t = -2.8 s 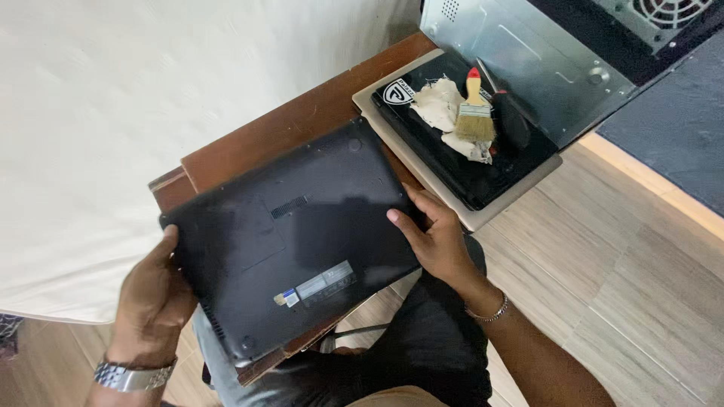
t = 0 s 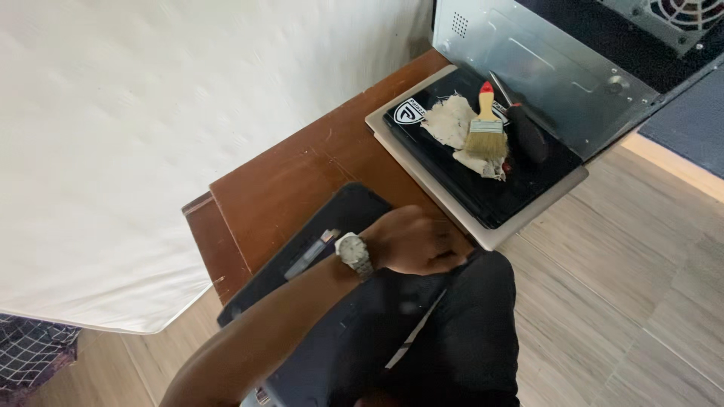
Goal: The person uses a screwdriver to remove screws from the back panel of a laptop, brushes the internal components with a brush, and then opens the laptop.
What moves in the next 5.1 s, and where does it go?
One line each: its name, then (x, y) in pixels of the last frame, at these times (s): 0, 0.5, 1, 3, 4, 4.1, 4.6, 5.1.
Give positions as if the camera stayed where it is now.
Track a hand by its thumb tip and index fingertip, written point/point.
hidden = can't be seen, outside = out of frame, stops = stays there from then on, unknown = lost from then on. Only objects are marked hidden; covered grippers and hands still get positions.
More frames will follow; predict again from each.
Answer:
black laptop with label on underside: (339, 300) (333, 274) (321, 266) (304, 246) stops
black and red screwdriver: (521, 127) (521, 127) (521, 127) (480, 267) (367, 254) (357, 266) (333, 235) (355, 262)
left hand: (465, 258)/(440, 251) (465, 272)/(443, 252) (402, 312)/(414, 253) (361, 312)/(371, 289) (363, 301)/(363, 277) (370, 301)/(363, 275) (368, 290)/(384, 269) (373, 287)/(377, 263)

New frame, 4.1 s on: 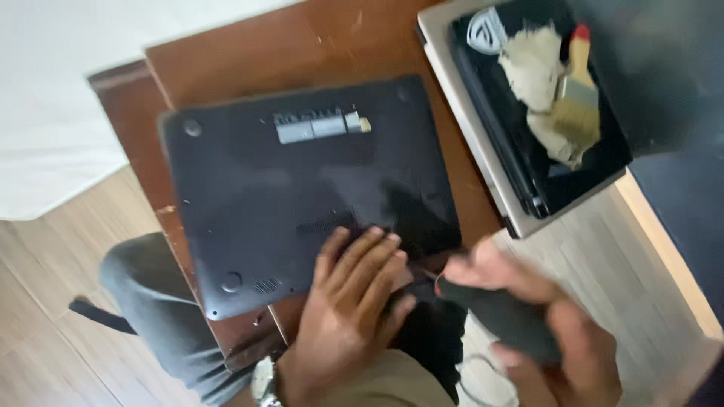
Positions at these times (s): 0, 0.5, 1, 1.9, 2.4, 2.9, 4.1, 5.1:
black and red screwdriver: (489, 311) (573, 341) (525, 337) (486, 294) (504, 307) (506, 296) (606, 275) (606, 252)
left hand: (414, 298)/(407, 263) (480, 333)/(489, 296) (476, 321)/(477, 283) (494, 327)/(503, 269) (469, 313)/(473, 290) (464, 304)/(488, 278) (432, 298)/(464, 225) (431, 290)/(467, 228)
right hand: (488, 343)/(514, 259) outside/(527, 356) (474, 336)/(512, 324) (507, 325)/(534, 273) (512, 336)/(573, 290) (491, 319)/(542, 276) (583, 293)/(666, 253) (590, 258)/(682, 214)

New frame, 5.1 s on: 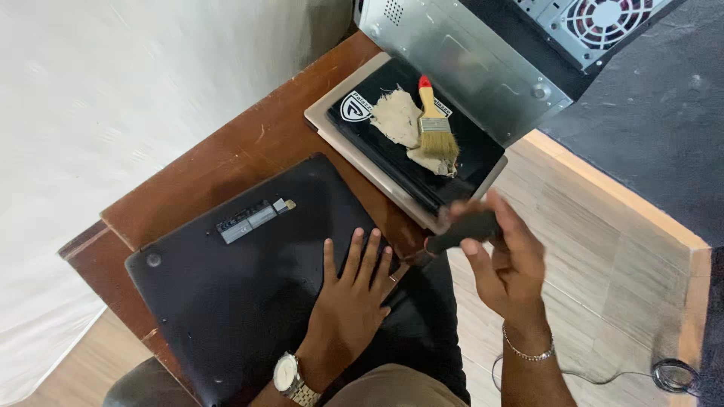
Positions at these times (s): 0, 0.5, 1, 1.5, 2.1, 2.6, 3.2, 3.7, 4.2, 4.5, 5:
black laptop with label on underside: (264, 283) (264, 283) (270, 270) (273, 295) (269, 313) stops
black and red screwdriver: (458, 234) (461, 242) (470, 244) (504, 238) (452, 250) (429, 254) (434, 256) (427, 255) (429, 255) (432, 251) (436, 261)
left hand: (390, 308)/(392, 248) (393, 309)/(390, 250) (346, 204)/(306, 162) (379, 248)/(334, 188) (385, 291)/(354, 216) (385, 292)/(353, 217) (383, 290)/(351, 214) (400, 274)/(391, 246) (402, 268)/(396, 265) (403, 269)/(402, 268) (412, 275)/(401, 248)
right hand: (458, 240)/(489, 191) (459, 254)/(491, 205) (446, 252)/(498, 205) (491, 242)/(570, 205) (445, 253)/(489, 213) (423, 266)/(447, 215) (429, 265)/(454, 220) (410, 266)/(439, 218) (413, 265)/(439, 216) (415, 267)/(446, 209) (412, 265)/(447, 221)

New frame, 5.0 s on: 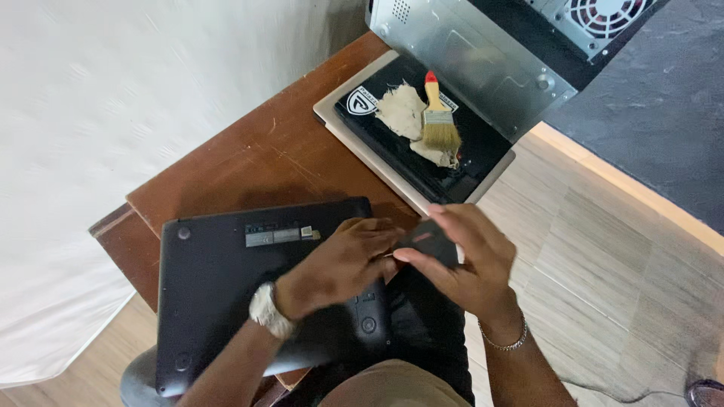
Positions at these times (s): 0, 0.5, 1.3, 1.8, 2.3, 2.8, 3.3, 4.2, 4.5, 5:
black laptop with label on underside: (271, 294) (263, 302) (265, 305) (265, 305) (265, 305) (265, 305) (265, 305) (285, 299) (276, 299) (316, 292)
black and red screwdriver: (423, 244) (461, 215) (413, 214) (419, 197) (419, 195) (412, 192) (411, 189) (438, 191) (419, 195) (367, 202)
left hand: (406, 263)/(398, 238) (392, 325)/(363, 257) (390, 332)/(357, 265) (385, 271)/(367, 229) (411, 218)/(422, 189) (417, 214)/(418, 201) (407, 210)/(410, 196) (240, 244)/(205, 215) (188, 319)/(162, 348) (270, 359)/(226, 380)
right hand: (402, 249)/(433, 205) (457, 216)/(506, 179) (412, 221)/(433, 179) (413, 193)/(427, 164) (415, 206)/(421, 172) (409, 202)/(420, 158) (398, 203)/(413, 155) (417, 203)/(449, 152) (407, 203)/(434, 158) (360, 208)/(379, 162)

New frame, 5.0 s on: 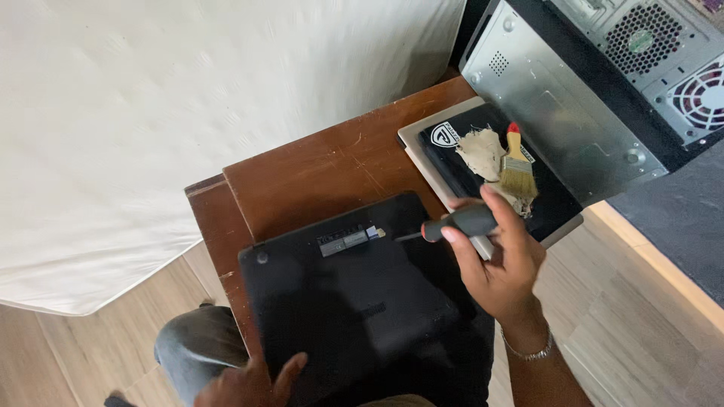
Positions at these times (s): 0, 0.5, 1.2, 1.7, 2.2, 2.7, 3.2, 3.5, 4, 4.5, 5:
black and red screwdriver: (458, 223) (399, 192) (384, 173) (398, 170) (383, 166) (398, 174) (483, 287) (450, 313) (422, 283) (331, 209) (278, 222)
left hand: (305, 350)/(257, 359) (353, 218)/(362, 210) (395, 208)/(382, 165) (399, 195)/(388, 154) (393, 192)/(381, 168) (390, 199)/(396, 181) (284, 285)/(261, 237) (276, 288)/(249, 251) (277, 297)/(249, 259) (273, 300)/(245, 261) (304, 268)/(284, 229)
right hand: (448, 227)/(482, 189) (394, 192)/(414, 149) (377, 177)/(382, 137) (385, 170)/(387, 128) (373, 174)/(374, 127) (374, 184)/(384, 135) (461, 289)/(445, 258) (436, 344)/(414, 306) (421, 303)/(437, 230) (322, 222)/(335, 166) (274, 227)/(268, 186)

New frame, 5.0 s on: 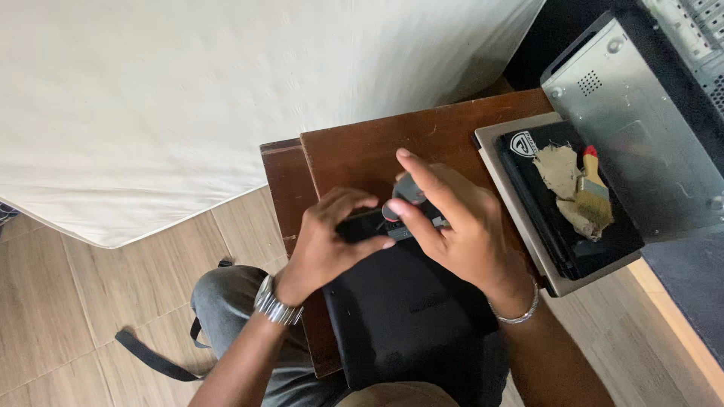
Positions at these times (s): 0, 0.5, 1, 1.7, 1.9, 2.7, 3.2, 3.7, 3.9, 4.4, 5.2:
black and red screwdriver: (405, 196) (411, 189) (413, 194) (416, 193) (418, 194) (531, 262) (510, 240) (505, 259) (514, 259) (507, 300) (496, 299)
left hand: (393, 246)/(379, 204) (399, 215)/(401, 183) (402, 216)/(407, 197) (414, 217)/(407, 190) (415, 220)/(417, 202) (438, 318)/(448, 282) (444, 311)/(449, 284) (447, 308)/(453, 274) (472, 310)/(464, 266) (497, 305)/(480, 294) (506, 300)/(504, 281)
right hand: (395, 200)/(407, 158) (386, 202)/(402, 147) (384, 215)/(402, 154) (394, 211)/(413, 165) (401, 210)/(411, 164) (509, 276)/(569, 235) (491, 254)/(533, 206) (477, 277)/(527, 238) (486, 283)/(526, 240) (469, 310)/(511, 295) (503, 329)/(503, 305)

